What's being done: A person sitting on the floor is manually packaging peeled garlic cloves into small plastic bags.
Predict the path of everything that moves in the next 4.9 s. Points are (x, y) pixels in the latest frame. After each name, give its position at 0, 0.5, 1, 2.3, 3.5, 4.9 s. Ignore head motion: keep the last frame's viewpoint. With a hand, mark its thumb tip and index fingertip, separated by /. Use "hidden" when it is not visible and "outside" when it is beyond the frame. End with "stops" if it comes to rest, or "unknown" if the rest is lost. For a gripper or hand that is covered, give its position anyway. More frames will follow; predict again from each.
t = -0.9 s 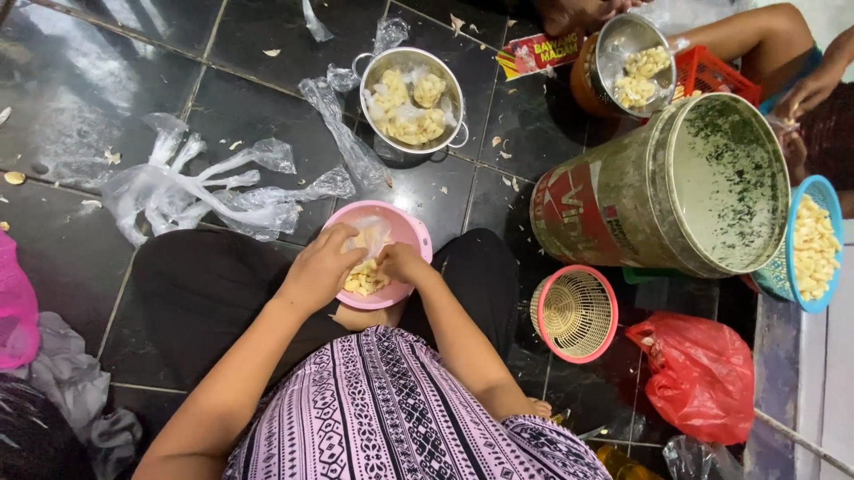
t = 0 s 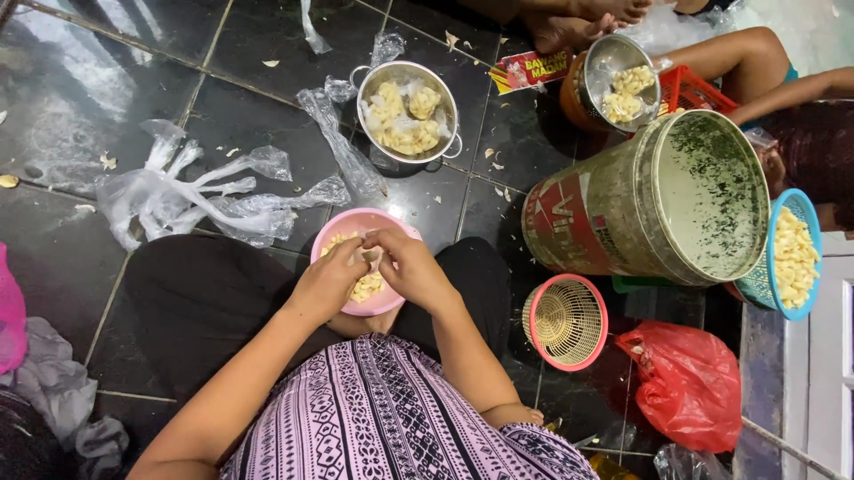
small clear plastic bag of garlic cloves: (370, 261) (369, 257) (379, 271) (289, 331) (362, 265) (357, 253)
left hand: (358, 276)/(365, 273) (359, 275)/(361, 267) (380, 301)/(377, 290) (295, 332)/(284, 346) (351, 287)/(346, 282) (355, 276)/(352, 279)
right hand: (385, 257)/(366, 247) (384, 279)/(384, 262) (426, 243)/(431, 243) (471, 232)/(477, 235) (391, 285)/(390, 280) (363, 261)/(361, 255)

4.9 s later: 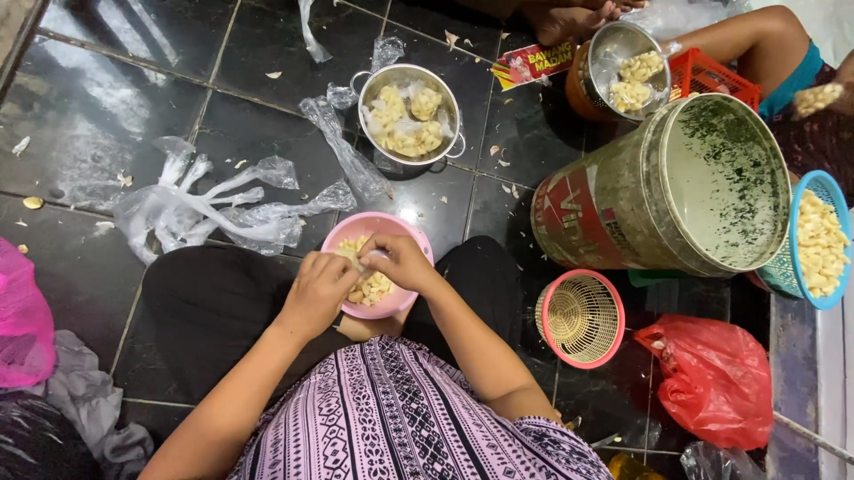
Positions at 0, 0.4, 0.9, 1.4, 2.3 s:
small clear plastic bag of garlic cloves: (356, 256) (352, 258) (351, 268) (344, 270) (342, 279)
left hand: (355, 279)/(351, 282) (346, 279)/(354, 278) (336, 276)/(344, 264) (336, 267)/(333, 252) (343, 262)/(344, 268)
right hand: (363, 263)/(361, 258) (350, 267)/(346, 253) (342, 278)/(342, 260) (345, 277)/(338, 273) (346, 275)/(351, 268)

